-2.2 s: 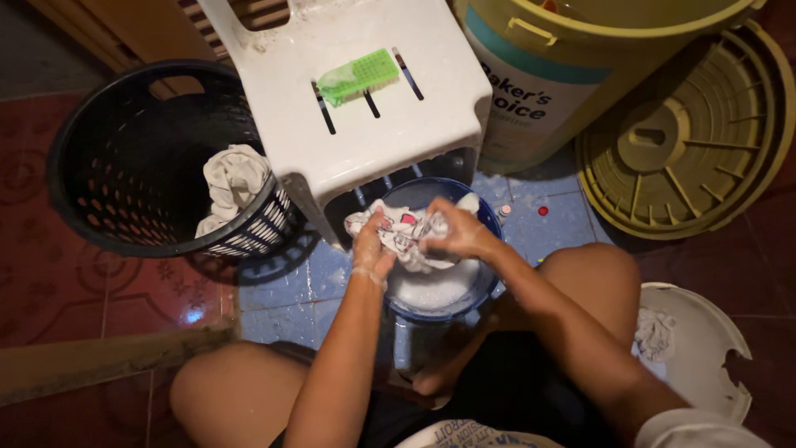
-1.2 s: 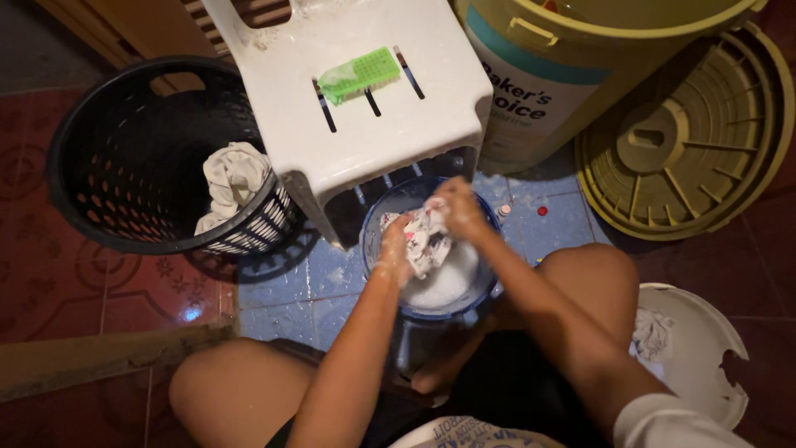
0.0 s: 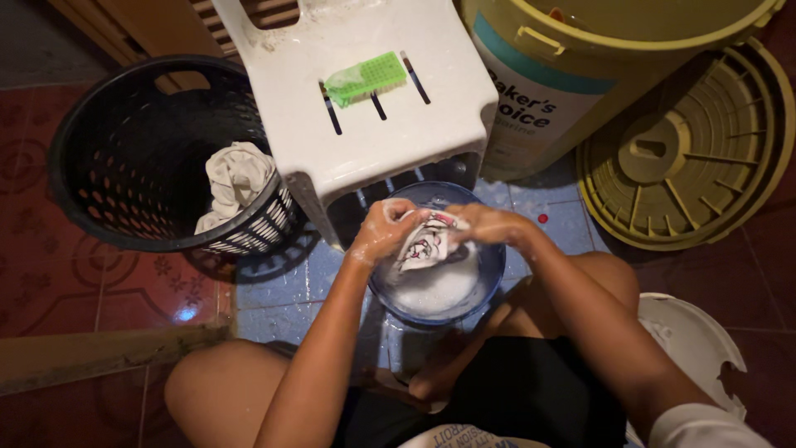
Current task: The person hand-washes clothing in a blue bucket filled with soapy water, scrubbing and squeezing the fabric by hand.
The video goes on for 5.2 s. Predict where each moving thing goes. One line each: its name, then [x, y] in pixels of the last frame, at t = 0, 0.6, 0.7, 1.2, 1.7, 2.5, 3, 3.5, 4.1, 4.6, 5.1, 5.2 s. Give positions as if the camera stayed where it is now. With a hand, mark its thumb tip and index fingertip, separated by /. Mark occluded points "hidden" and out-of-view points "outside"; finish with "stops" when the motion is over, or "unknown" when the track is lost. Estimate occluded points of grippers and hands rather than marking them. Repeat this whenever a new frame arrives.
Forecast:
white cartoon-print garment: [427, 240] [423, 232] [422, 245] [424, 254] [409, 232] [427, 258] [407, 222] [404, 224] [418, 242] [432, 228] [409, 250] [409, 255]
left hand: [430, 217]/[422, 224] [396, 199]/[412, 202] [405, 200]/[423, 203] [399, 203]/[423, 205] [382, 207]/[400, 206] [425, 219]/[439, 217] [405, 204]/[415, 194] [407, 202]/[414, 194] [408, 223]/[422, 223] [427, 221]/[422, 208] [409, 220]/[421, 221] [413, 224]/[424, 224]
right hand: [446, 241]/[442, 232] [454, 211]/[433, 182] [412, 233]/[405, 199] [400, 239]/[403, 232] [437, 255]/[438, 241] [402, 227]/[411, 214] [459, 207]/[452, 217] [419, 260]/[418, 247] [407, 210]/[415, 205] [448, 203]/[439, 210] [394, 269]/[391, 254] [397, 249]/[397, 238]

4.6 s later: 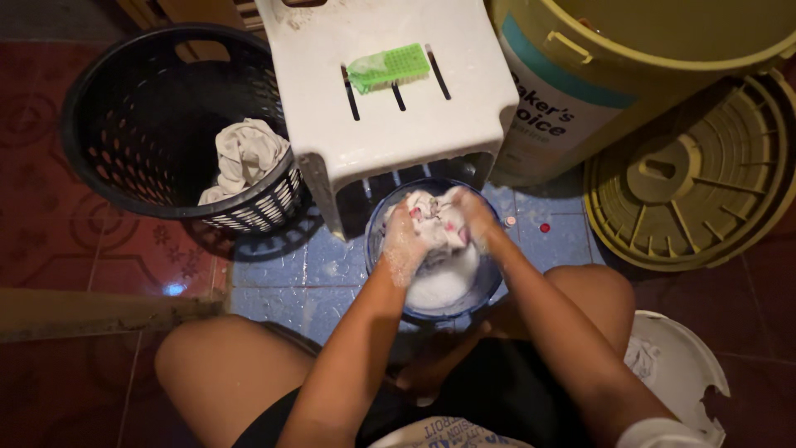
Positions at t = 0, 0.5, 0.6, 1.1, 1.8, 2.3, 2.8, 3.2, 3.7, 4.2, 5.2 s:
white cartoon-print garment: [437, 223] [412, 242] [411, 247] [432, 234] [420, 231] [428, 234] [430, 229] [423, 226] [414, 239] [436, 246] [410, 246]
left hand: [434, 215]/[430, 201] [414, 213]/[426, 215] [418, 218]/[429, 219] [413, 212]/[429, 217] [367, 187]/[379, 187] [422, 206]/[432, 209] [445, 213]/[444, 217] [391, 194]/[396, 196] [420, 206]/[431, 209] [448, 229]/[441, 225] [408, 203]/[424, 207]
right hand: [454, 200]/[445, 207] [397, 259]/[395, 244] [401, 240]/[402, 229] [448, 200]/[448, 206] [459, 230]/[450, 219] [415, 200]/[420, 201] [444, 183]/[447, 184] [449, 223]/[442, 194] [401, 225]/[400, 214] [440, 210]/[439, 211] [395, 235]/[395, 227]

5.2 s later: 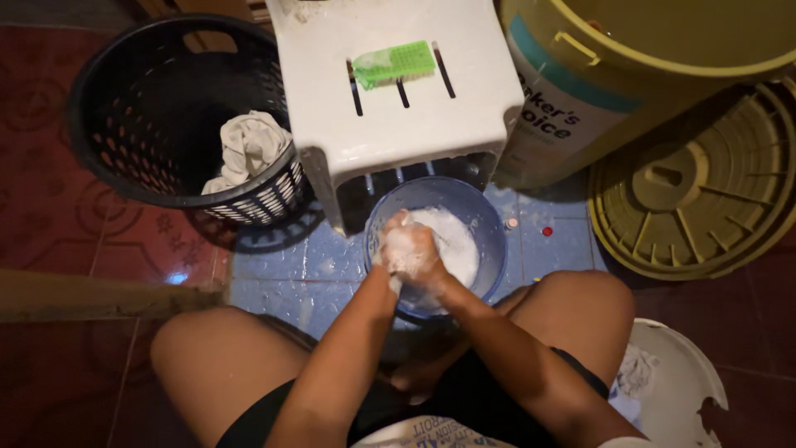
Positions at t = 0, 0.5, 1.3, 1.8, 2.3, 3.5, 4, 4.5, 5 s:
white cartoon-print garment: [407, 248] [438, 250] [418, 244] [427, 247] [415, 226] [425, 226] [410, 242] [425, 240] [418, 209]
left hand: [407, 205]/[422, 210] [440, 244]/[423, 221] [414, 204]/[424, 210] [434, 209]/[428, 219] [391, 187]/[400, 194] [429, 194]/[419, 196] [413, 202]/[425, 210] [430, 208]/[435, 217] [429, 195]/[434, 202]
right hand: [392, 236]/[393, 228] [441, 220]/[439, 221] [415, 224]/[419, 203] [447, 199]/[444, 201] [450, 226]/[443, 211] [430, 236]/[437, 224] [400, 221]/[395, 216] [429, 201]/[432, 210] [398, 186]/[412, 200]

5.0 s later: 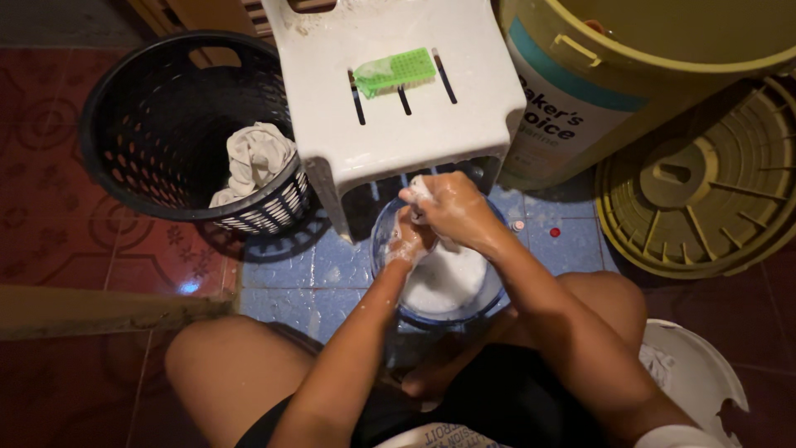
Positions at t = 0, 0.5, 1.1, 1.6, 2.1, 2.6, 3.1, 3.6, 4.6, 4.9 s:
white cartoon-print garment: [424, 214] [502, 186] [431, 203] [429, 218] [429, 222] [438, 234] [425, 222] [404, 229] [549, 217] [518, 215]
left hand: [435, 199]/[440, 206] [440, 209]/[439, 214] [430, 183]/[434, 185] [433, 197]/[435, 195] [423, 209]/[426, 206] [431, 210]/[437, 210] [442, 218]/[443, 215] [422, 216]/[423, 213] [436, 67]/[437, 64] [403, 85]/[401, 83]
right hand: [404, 193]/[418, 206] [627, 104]/[604, 137] [418, 241]/[458, 170] [435, 211]/[476, 202] [419, 222]/[451, 185] [476, 213]/[438, 216] [426, 216]/[429, 183] [395, 237]/[395, 222] [582, 186]/[570, 186] [551, 190]/[545, 188]

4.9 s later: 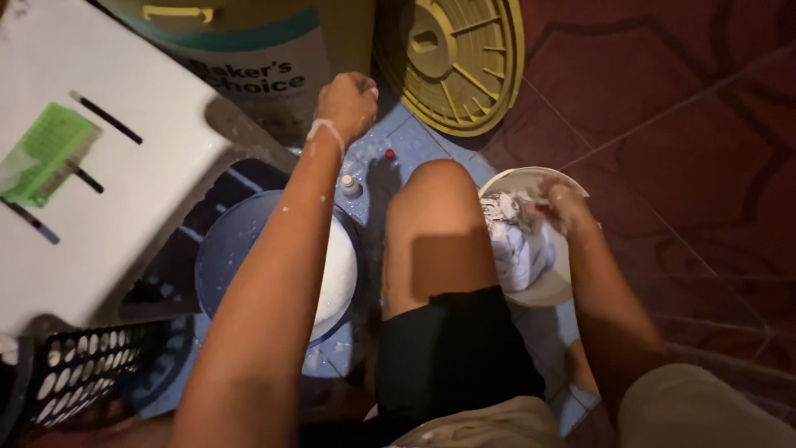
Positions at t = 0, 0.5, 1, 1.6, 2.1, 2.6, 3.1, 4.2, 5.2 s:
white garment with pink print: hidden hidden hidden [433, 228] [429, 231] [439, 238] [456, 215] [445, 223] [430, 237]
left hand: [375, 88]/[372, 85] [372, 220]/[379, 216] [429, 247]/[434, 238] [427, 260]/[437, 229] [405, 231]/[410, 217] [403, 223]/[409, 216] [431, 209]/[431, 210] [458, 197]/[460, 194] [415, 203]/[435, 206]
right hand: [542, 182]/[537, 179] [418, 211]/[399, 221] [437, 246]/[444, 246] [446, 217]/[442, 213] [458, 234]/[462, 225] [478, 230]/[468, 221] [480, 181]/[482, 175] [451, 220]/[443, 200] [421, 234]/[408, 219]

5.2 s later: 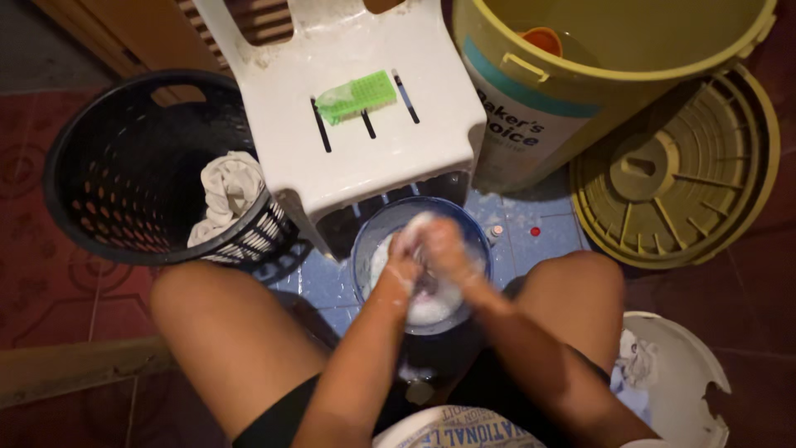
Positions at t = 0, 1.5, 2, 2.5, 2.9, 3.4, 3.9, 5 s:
white garment with pink print: [420, 249] [415, 262] [427, 234] [393, 251] [419, 250] [411, 253] [405, 259] [404, 249]
left hand: [407, 217]/[426, 220] [399, 230]/[420, 231] [414, 256]/[408, 251] [380, 212]/[401, 222] [409, 250]/[408, 248] [381, 228]/[402, 228] [401, 225]/[417, 232] [397, 220]/[407, 222]
right hand: [410, 246]/[398, 232] [399, 229]/[404, 244] [445, 196]/[448, 204] [404, 249]/[396, 223] [437, 200]/[434, 213] [405, 243]/[401, 241] [402, 239]/[399, 236] [416, 255]/[421, 260]

